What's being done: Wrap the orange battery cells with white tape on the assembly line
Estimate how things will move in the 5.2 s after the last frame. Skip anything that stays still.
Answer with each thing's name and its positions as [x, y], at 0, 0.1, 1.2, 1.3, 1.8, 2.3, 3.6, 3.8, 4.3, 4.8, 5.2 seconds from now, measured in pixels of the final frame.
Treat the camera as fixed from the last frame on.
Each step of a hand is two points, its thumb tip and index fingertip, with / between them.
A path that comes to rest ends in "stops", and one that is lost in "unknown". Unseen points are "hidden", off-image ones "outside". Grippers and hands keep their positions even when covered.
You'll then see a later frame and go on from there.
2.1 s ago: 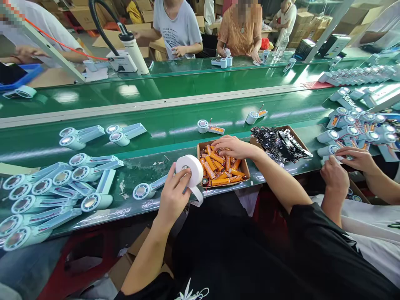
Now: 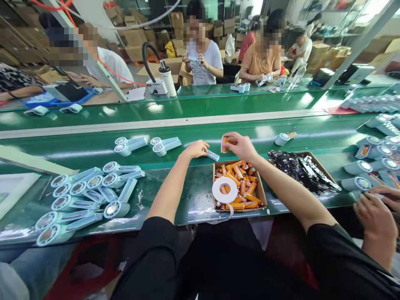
white tape roll: [225, 189] [225, 189] [225, 189] [225, 189] [225, 189] [225, 189] [202, 190] [214, 194] [223, 200] [222, 198] [226, 196]
light blue fan housing: [209, 154] [209, 153] [220, 142] [258, 145] stops
light blue fan housing: [166, 148] [166, 148] [174, 142] [178, 146] [161, 189] [160, 195] stops
light blue fan housing: [161, 141] [161, 141] [167, 137] [169, 140] [163, 179] [158, 181] stops
light blue fan housing: [126, 140] [126, 140] [126, 140] [126, 140] [126, 140] [150, 136] [182, 165] stops
light blue fan housing: [131, 147] [131, 147] [131, 147] [131, 147] [131, 147] [157, 143] [175, 175] stops
orange battery cell: [224, 144] [214, 146] [228, 144] [232, 144] [265, 146] stops
orange battery cell: hidden hidden hidden hidden hidden hidden hidden [242, 188] [252, 189] [237, 194] [240, 195]
left hand: [206, 152]/[208, 153] [208, 149]/[209, 149] [183, 150]/[179, 138] [182, 156]/[179, 142] [169, 180]/[169, 161] [162, 154]/[161, 143] [199, 201]/[211, 195] [206, 205]/[218, 199] [213, 209]/[228, 204] [214, 206]/[228, 203] [219, 204]/[231, 202]
right hand: [222, 143]/[222, 136] [214, 147]/[212, 141] [224, 148]/[221, 145] [231, 155]/[226, 151] [280, 196]/[276, 189] [266, 196]/[262, 192] [240, 212]/[239, 206] [248, 192]/[245, 186] [260, 192]/[263, 189] [241, 203]/[235, 190] [241, 203]/[237, 192]

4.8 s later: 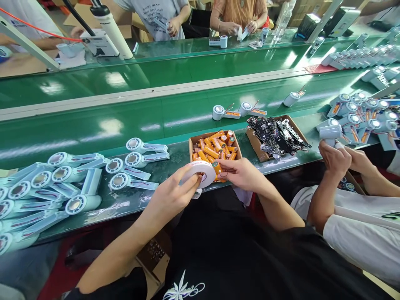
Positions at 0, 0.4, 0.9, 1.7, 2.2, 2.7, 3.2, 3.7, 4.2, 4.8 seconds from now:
white tape roll: [198, 174] [202, 171] [215, 177] [211, 160] [211, 160] [211, 160] [206, 161] [184, 163] [198, 166] [210, 169]
light blue fan housing: [144, 146] [144, 146] [144, 146] [163, 129] [180, 126] [179, 123] [214, 111] stops
orange battery cell: [218, 167] [221, 168] [273, 131] [253, 139] [182, 119] [182, 121] [223, 106] stops
orange battery cell: hidden hidden hidden hidden hidden hidden hidden hidden [249, 139] [237, 167]
left hand: [189, 184]/[204, 179] [195, 181]/[207, 177] [216, 185]/[222, 175] [161, 133]/[165, 136] [179, 121]/[180, 122] [182, 116]/[182, 117] [203, 172]/[207, 164] [187, 178]/[189, 162] [199, 192]/[214, 186] [201, 180]/[216, 174]
right hand: [218, 176]/[212, 165] [218, 176]/[214, 166] [266, 135]/[266, 128] [253, 142]/[265, 129] [186, 123]/[181, 119] [184, 128]/[185, 124] [218, 189]/[216, 188] [225, 155]/[215, 148] [251, 130]/[243, 127] [225, 174]/[231, 159]

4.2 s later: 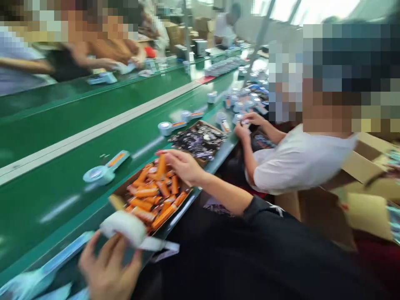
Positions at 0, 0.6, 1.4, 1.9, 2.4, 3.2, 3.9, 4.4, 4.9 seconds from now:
white tape roll: [123, 227] [149, 215] [152, 204] [153, 203] [147, 206] [147, 206] [147, 206] [121, 224] [116, 230]
light blue fan housing: [41, 273] [41, 273] [41, 273] [41, 273] [51, 265] [104, 182] [103, 181] [128, 159] [128, 159]
orange battery cell: [162, 166] [179, 194] [179, 177] [195, 141] [207, 156] [122, 169] [122, 169] [139, 154] [139, 154]
left hand: [146, 251]/[147, 237] [142, 237]/[154, 218] [152, 217]/[156, 203] [170, 216]/[161, 204] [49, 273]/[60, 266] [89, 180]/[93, 181] [107, 185]/[106, 177] [121, 243]/[120, 232] [111, 252]/[115, 238]
right hand: [159, 158]/[155, 157] [151, 217]/[157, 194] [161, 190]/[153, 176] [176, 148]/[183, 137] [190, 160]/[201, 156] [100, 182]/[95, 179] [104, 173]/[97, 170] [156, 270]/[164, 267] [141, 198]/[147, 191]

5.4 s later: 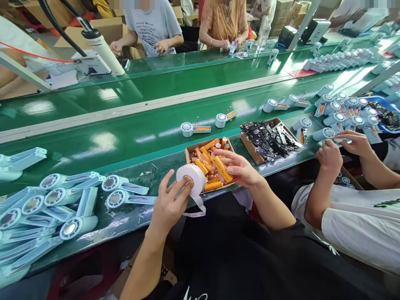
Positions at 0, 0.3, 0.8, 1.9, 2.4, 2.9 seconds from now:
white tape roll: [191, 179] [191, 182] [202, 185] hidden hidden [212, 166]
orange battery cell: [222, 168] [226, 166] [214, 174] hidden hidden [197, 234]
left hand: [184, 191]/[192, 184] [185, 193]/[193, 187] [194, 195]/[203, 188] unknown
right hand: [227, 172]/[213, 152] [224, 173]/[229, 165] [218, 175]/[211, 166] unknown

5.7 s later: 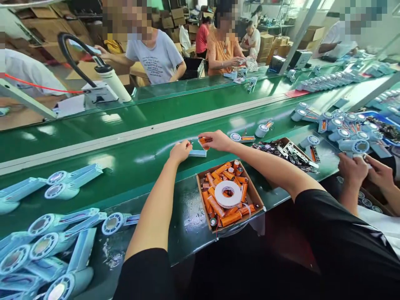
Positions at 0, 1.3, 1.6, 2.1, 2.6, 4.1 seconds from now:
white tape roll: [228, 193] [228, 193] [220, 193] [165, 220] [179, 225] [243, 229]
light blue fan housing: [194, 152] [217, 145] [216, 161] stops
orange battery cell: [203, 142] hidden hidden [234, 148] stops
left hand: [190, 146]/[190, 148] [210, 218]/[228, 205] [216, 208]/[222, 200] [179, 233]/[181, 226] [187, 240]/[190, 233] [242, 247]/[245, 233]
right hand: [205, 146]/[199, 137] [214, 145]/[213, 145] [212, 151]/[209, 148] [232, 281]/[233, 276] [233, 198]/[223, 196] [273, 171]/[278, 157]

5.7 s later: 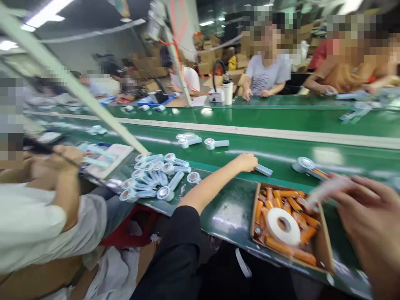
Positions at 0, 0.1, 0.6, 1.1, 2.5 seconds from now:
light blue fan housing: [258, 167] [256, 166] [264, 169] [266, 170] [316, 183]
orange battery cell: hidden [297, 167] [271, 166] [274, 169] [330, 187]
left hand: [251, 170]/[252, 170] [254, 169]/[254, 169] [259, 165]/[259, 165] [265, 162]/[262, 161] [297, 231]/[283, 232]

